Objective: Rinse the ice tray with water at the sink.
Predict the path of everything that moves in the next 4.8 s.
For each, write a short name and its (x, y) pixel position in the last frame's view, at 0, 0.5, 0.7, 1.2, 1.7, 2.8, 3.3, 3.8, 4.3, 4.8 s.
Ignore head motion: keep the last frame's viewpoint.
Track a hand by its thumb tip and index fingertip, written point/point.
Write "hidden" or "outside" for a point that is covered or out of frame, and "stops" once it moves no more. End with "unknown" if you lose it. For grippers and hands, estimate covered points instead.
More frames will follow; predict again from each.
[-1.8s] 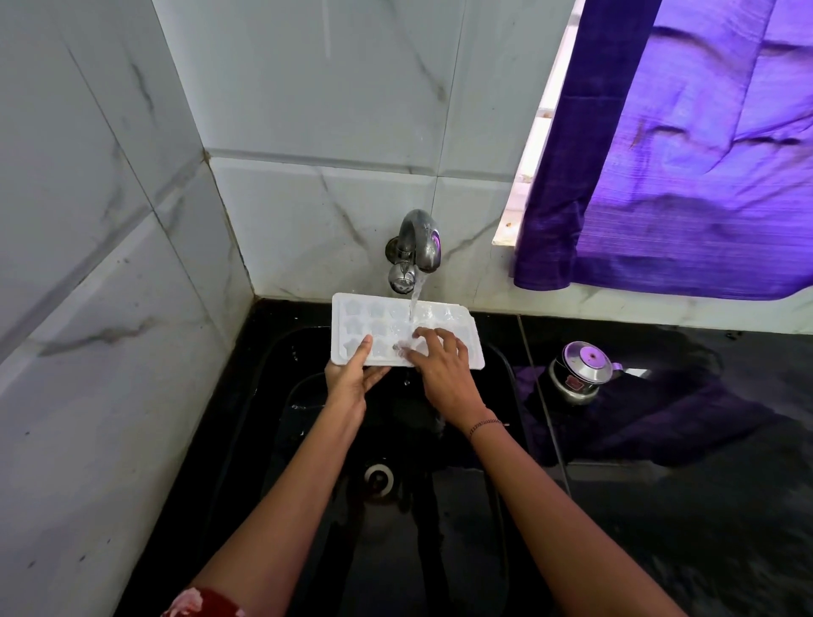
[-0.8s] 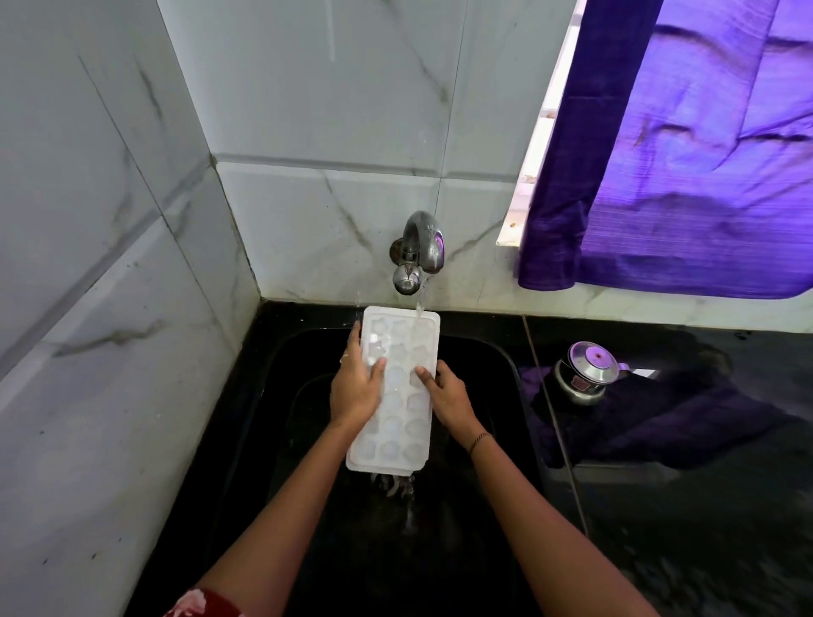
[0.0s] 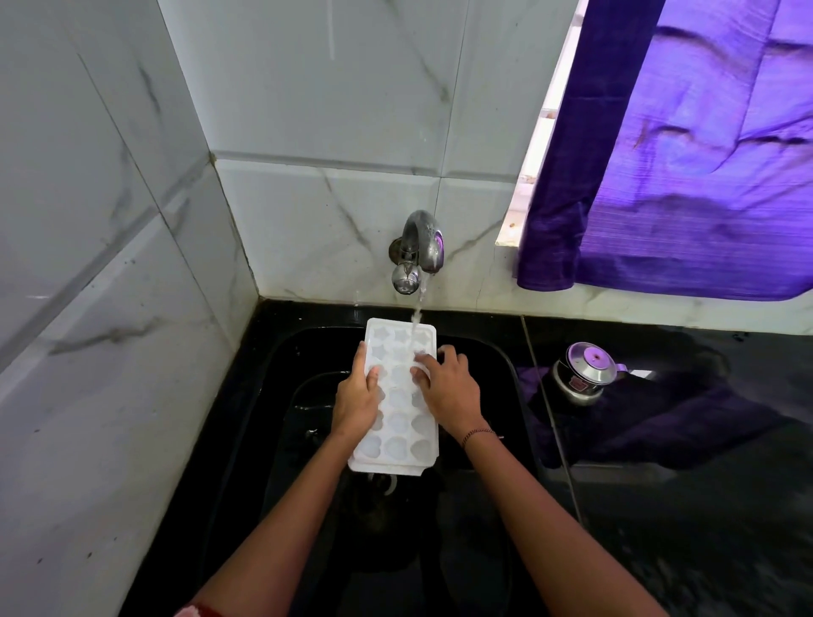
white plastic ice tray: (396, 396) (394, 387) (392, 396) (408, 393) (409, 403) (421, 410) (425, 427) (420, 427) (406, 423) (403, 427)
left hand: (374, 364)/(361, 340) (366, 358)/(353, 334) (366, 363)/(353, 341) (384, 358)/(375, 336) (388, 363)/(382, 343) (399, 375)/(404, 370) (403, 389)/(404, 383) (395, 390)/(397, 384) (379, 396)/(379, 392) (377, 396)/(380, 392)
right hand: (415, 366)/(422, 348) (405, 357)/(417, 345) (403, 365)/(411, 346) (411, 360)/(415, 349) (414, 368)/(416, 351) (400, 371)/(403, 359) (408, 367)/(410, 357) (399, 366)/(401, 352) (407, 372)/(413, 359) (401, 373)/(405, 364)

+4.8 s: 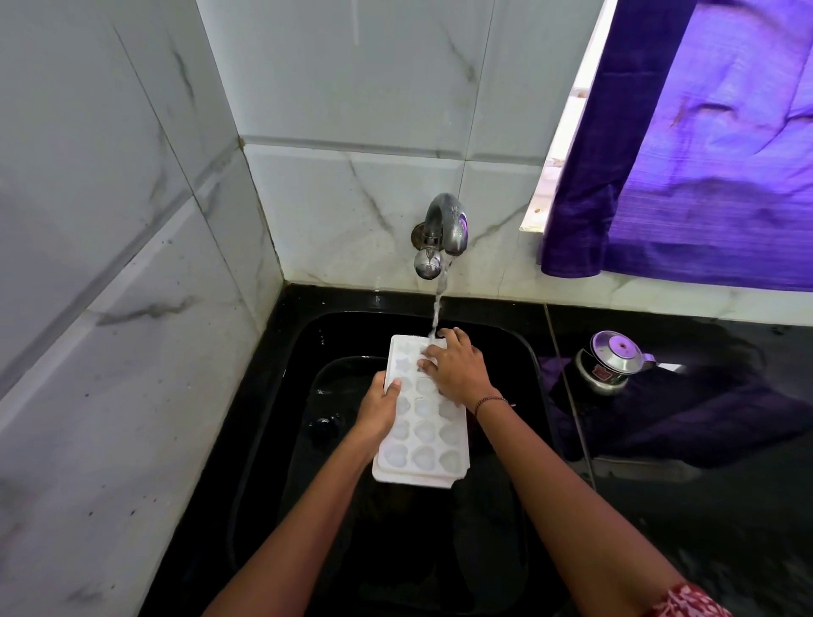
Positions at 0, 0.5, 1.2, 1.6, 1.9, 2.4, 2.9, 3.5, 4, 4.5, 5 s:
white plastic ice tray: (423, 410) (423, 388) (416, 400) (415, 400) (422, 408) (411, 380) (427, 365) (417, 362) (417, 345) (435, 339) (412, 348)
left hand: (397, 378)/(401, 375) (397, 357)/(399, 351) (389, 367)/(392, 361) (386, 369)/(389, 363) (395, 370)/(404, 369) (376, 349)/(384, 351) (411, 321)/(414, 339) (408, 319)/(410, 325) (348, 351)/(365, 358) (368, 347)/(383, 345) (344, 345)/(355, 347)
right hand: (422, 357)/(425, 348) (414, 345)/(429, 326) (422, 345)/(438, 335) (423, 349)/(434, 337) (419, 349)/(435, 321) (381, 410)/(384, 365) (425, 350)/(436, 330) (432, 327)/(450, 320) (458, 304)/(462, 308) (385, 355)/(400, 332) (456, 341)/(464, 328)

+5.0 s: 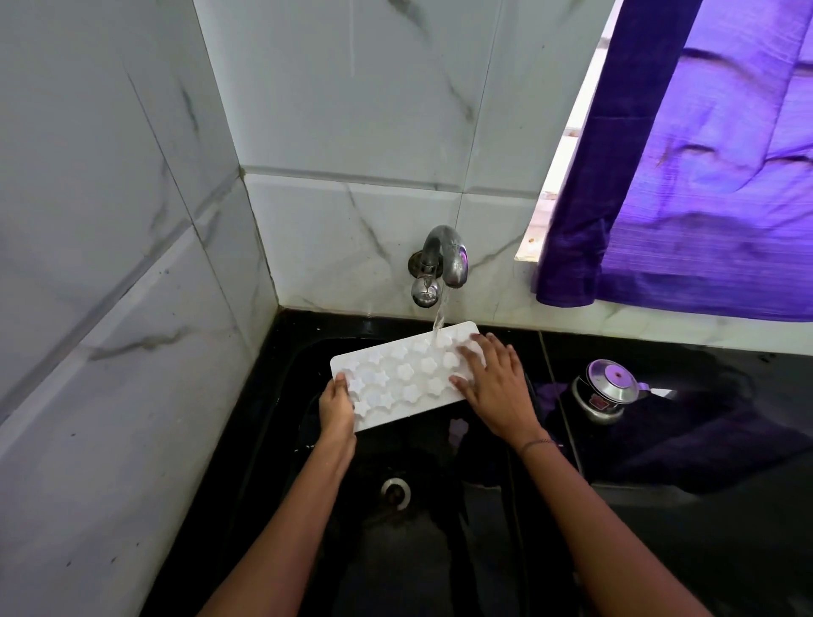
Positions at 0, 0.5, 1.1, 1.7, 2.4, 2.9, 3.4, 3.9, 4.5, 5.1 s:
white plastic ice tray: (409, 377) (425, 376) (407, 368) (416, 370) (403, 370) (415, 380) (418, 381) (439, 383) (437, 354) (402, 377)
left hand: (341, 374)/(351, 375) (359, 384)/(373, 383) (340, 378)/(352, 376) (347, 375)/(358, 374) (336, 382)/(347, 382) (346, 384)/(359, 386) (349, 381)/(360, 381) (366, 378)/(381, 384) (373, 366)/(389, 366) (309, 377)/(347, 389)
right hand: (455, 371)/(462, 357) (401, 380)/(428, 355) (435, 393)/(427, 372) (427, 393)/(430, 373) (432, 380)/(453, 355) (456, 356)/(466, 351) (451, 369)/(465, 358) (434, 368)/(438, 366) (391, 410)/(375, 372) (480, 320)/(463, 333)

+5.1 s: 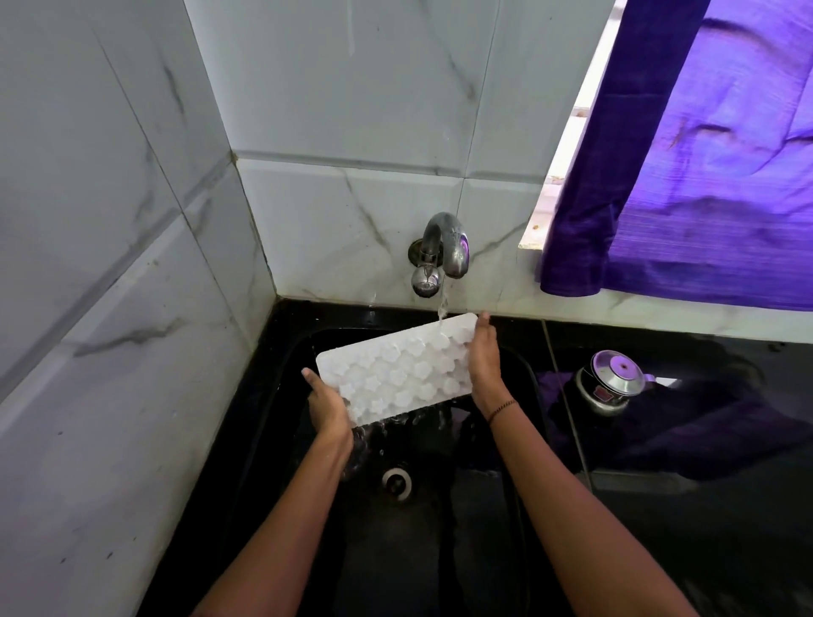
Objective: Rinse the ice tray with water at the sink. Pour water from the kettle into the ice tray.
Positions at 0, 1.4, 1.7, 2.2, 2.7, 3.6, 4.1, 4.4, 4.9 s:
white plastic ice tray: (401, 369) (395, 362) (377, 365) (380, 367) (413, 397) (425, 407) (498, 452) (586, 469) (646, 473)
left hand: (307, 369)/(347, 381) (315, 349)/(335, 353) (297, 354)/(315, 355) (297, 354)/(314, 354) (348, 404)/(342, 388) (343, 410)/(340, 398) (421, 441)/(415, 430) (506, 462)/(499, 451) (574, 464)/(561, 453)
right hand: (482, 310)/(465, 324) (368, 379)/(356, 341) (419, 285)/(438, 296) (423, 276)/(416, 298) (477, 379)/(482, 377) (499, 428)/(512, 424) (577, 467)/(581, 461) (661, 476)/(663, 471) (712, 480)/(714, 474)

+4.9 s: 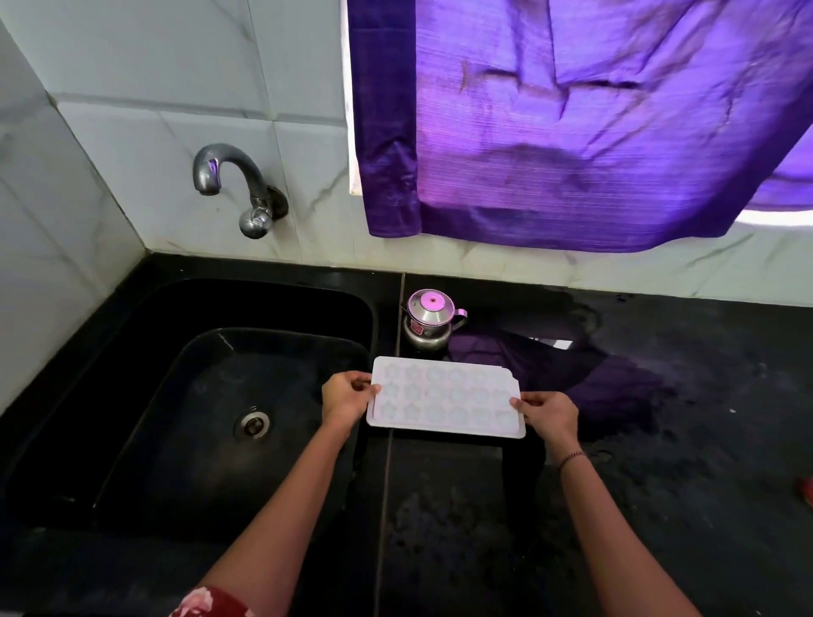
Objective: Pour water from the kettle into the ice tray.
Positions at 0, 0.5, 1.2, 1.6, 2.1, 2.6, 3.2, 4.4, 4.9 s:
small steel kettle with lid: (429, 319) (429, 319) (432, 315) (440, 314) (442, 340) (435, 347) (432, 347) (459, 343) (460, 344)
left hand: (377, 388)/(371, 381) (386, 327)/(366, 321) (414, 296)/(418, 299) (419, 289)/(426, 288) (374, 371)/(360, 355) (374, 370)/(367, 352) (373, 373)/(368, 353) (369, 376)/(368, 353) (369, 378)/(364, 350)
right hand: (507, 403)/(517, 400) (493, 331)/(497, 332) (447, 300)/(454, 312) (456, 293)/(468, 311) (460, 308)/(477, 333) (446, 314)/(463, 338) (440, 315)/(458, 337) (474, 308)/(491, 335) (472, 310)/(491, 337)

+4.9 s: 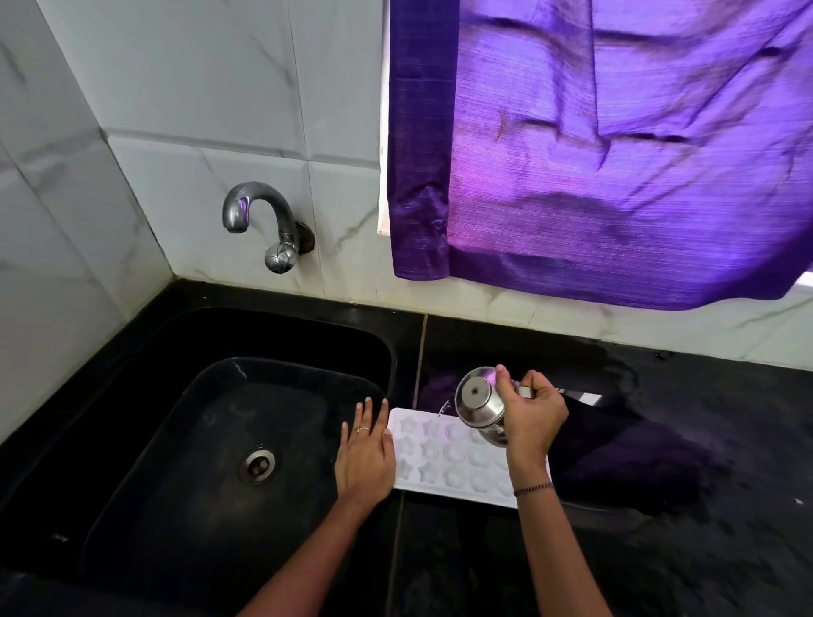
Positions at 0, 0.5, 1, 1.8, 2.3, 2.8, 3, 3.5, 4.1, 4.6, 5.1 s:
small steel kettle with lid: (485, 405) (489, 405) (507, 406) (514, 412) (517, 408) (540, 406) (547, 411) (546, 415) (548, 412) (561, 413) (570, 418)
right hand: (500, 367)/(521, 400) (508, 365)/(525, 400) (528, 367)/(547, 403) (530, 371)/(551, 407) (536, 368)/(552, 403) (563, 366)/(587, 404) (569, 371)/(588, 406) (564, 374)/(581, 407) (568, 374)/(585, 410) (584, 375)/(602, 410) (588, 379)/(602, 413)

